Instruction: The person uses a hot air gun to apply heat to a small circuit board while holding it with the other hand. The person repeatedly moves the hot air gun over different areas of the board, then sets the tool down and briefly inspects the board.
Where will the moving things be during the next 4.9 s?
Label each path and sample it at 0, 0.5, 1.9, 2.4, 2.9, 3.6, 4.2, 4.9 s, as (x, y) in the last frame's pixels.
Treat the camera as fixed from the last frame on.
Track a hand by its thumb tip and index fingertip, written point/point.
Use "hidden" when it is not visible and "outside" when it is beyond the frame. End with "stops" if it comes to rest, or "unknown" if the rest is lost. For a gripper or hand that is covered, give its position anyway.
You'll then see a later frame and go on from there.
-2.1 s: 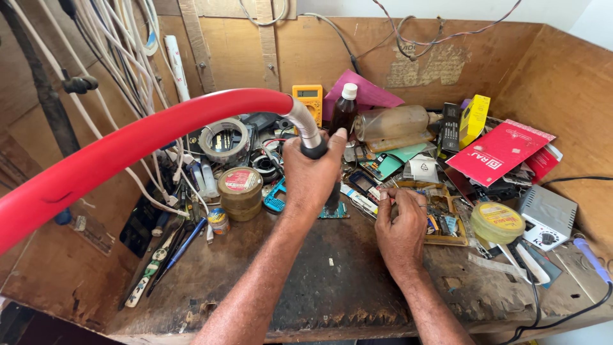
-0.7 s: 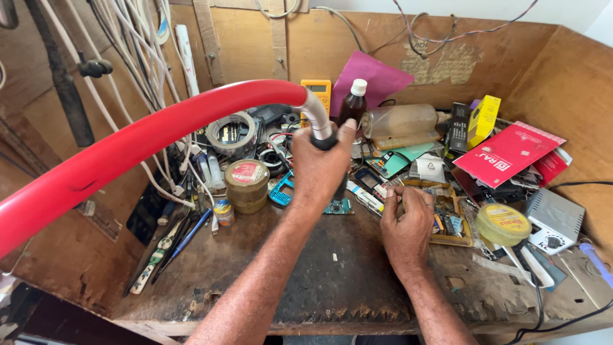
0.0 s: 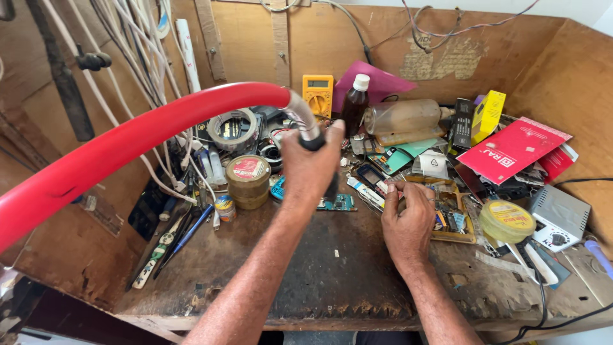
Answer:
hot air gun with red hose: (312, 142) (324, 137) (323, 133) (313, 137) (320, 135) (312, 138) (317, 138) (318, 143)
left hand: (340, 126)/(337, 150) (353, 123)/(347, 154) (348, 117)/(344, 145) (343, 122)/(343, 147) (346, 119)/(343, 146) (344, 120)/(343, 144) (343, 122)/(340, 146) (347, 127)/(341, 150)

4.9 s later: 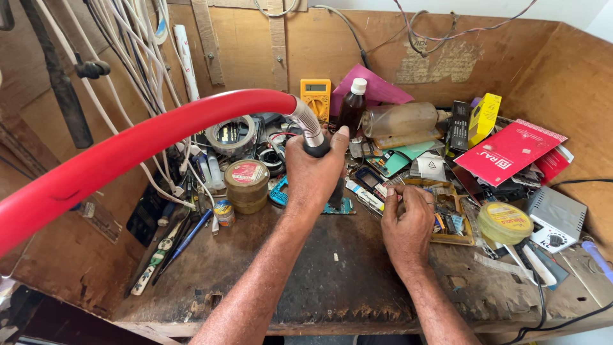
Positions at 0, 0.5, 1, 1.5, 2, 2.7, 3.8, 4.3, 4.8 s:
hot air gun with red hose: (317, 148) (330, 147) (312, 139) (322, 140) (314, 138) (318, 145) (314, 139) (317, 139) (319, 143)

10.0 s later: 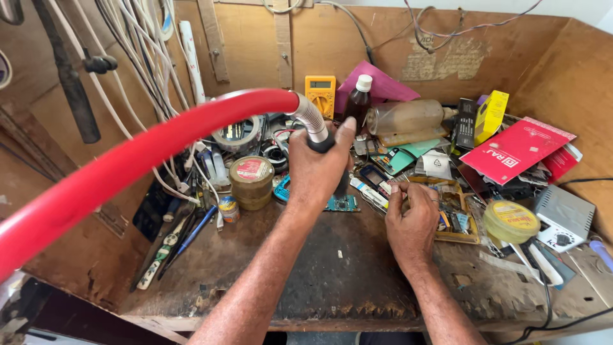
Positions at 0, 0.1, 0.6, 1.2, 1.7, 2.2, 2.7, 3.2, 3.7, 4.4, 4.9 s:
hot air gun with red hose: (321, 143) (310, 138) (315, 142) (310, 140) (309, 138) (315, 142) (318, 139) (308, 140) (309, 141) (320, 138) (328, 144)
left hand: (347, 121)/(344, 149) (338, 117)/(341, 145) (342, 120)/(341, 141) (339, 119)/(341, 145) (336, 117)/(336, 147) (343, 120)/(339, 143) (352, 121)/(350, 142) (340, 119)/(341, 148) (337, 120)/(333, 144) (346, 118)/(342, 140) (358, 125)/(350, 152)
right hand: (393, 188)/(393, 188) (395, 189)/(397, 190) (395, 188)/(397, 190) (395, 188)/(398, 190) (395, 188)/(398, 189) (394, 187)/(397, 189) (392, 188)/(395, 189) (389, 188)/(394, 188) (379, 201)/(386, 190) (387, 195)/(391, 192) (385, 196)/(389, 191)

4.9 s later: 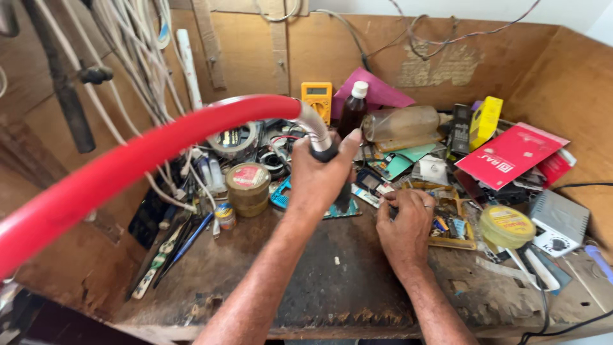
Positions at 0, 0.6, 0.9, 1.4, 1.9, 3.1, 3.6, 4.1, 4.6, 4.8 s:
hot air gun with red hose: (324, 152) (323, 152) (318, 151) (315, 152) (307, 151) (318, 149) (311, 144) (314, 146) (309, 146) (309, 151)
left hand: (354, 134)/(346, 160) (351, 132)/(344, 161) (347, 132)/(341, 159) (349, 134)/(344, 159) (338, 128)/(337, 156) (350, 133)/(344, 158) (345, 128)/(344, 155) (343, 129)/(340, 152) (336, 123)/(337, 150) (335, 124)/(335, 151)

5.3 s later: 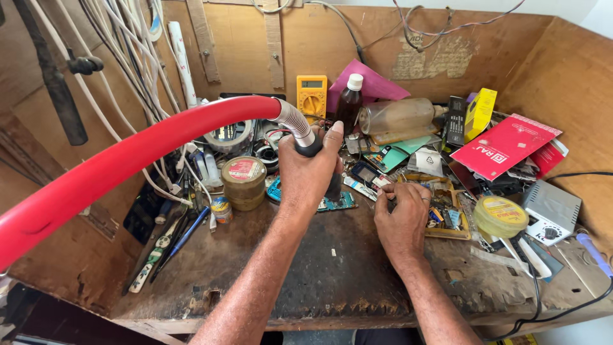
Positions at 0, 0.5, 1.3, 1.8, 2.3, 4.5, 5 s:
hot air gun with red hose: (309, 147) (307, 143) (309, 160) (337, 190) (339, 215) outside outside
left hand: (340, 126)/(333, 152) (336, 119)/(338, 142) (340, 131)/(335, 161) (373, 178)/(357, 169) (373, 224)/(341, 177) outside outside
right hand: (382, 194)/(386, 191) (383, 195)/(385, 192) (386, 190)/(391, 189) (397, 209)/(364, 221) (369, 215)/(351, 225) unknown

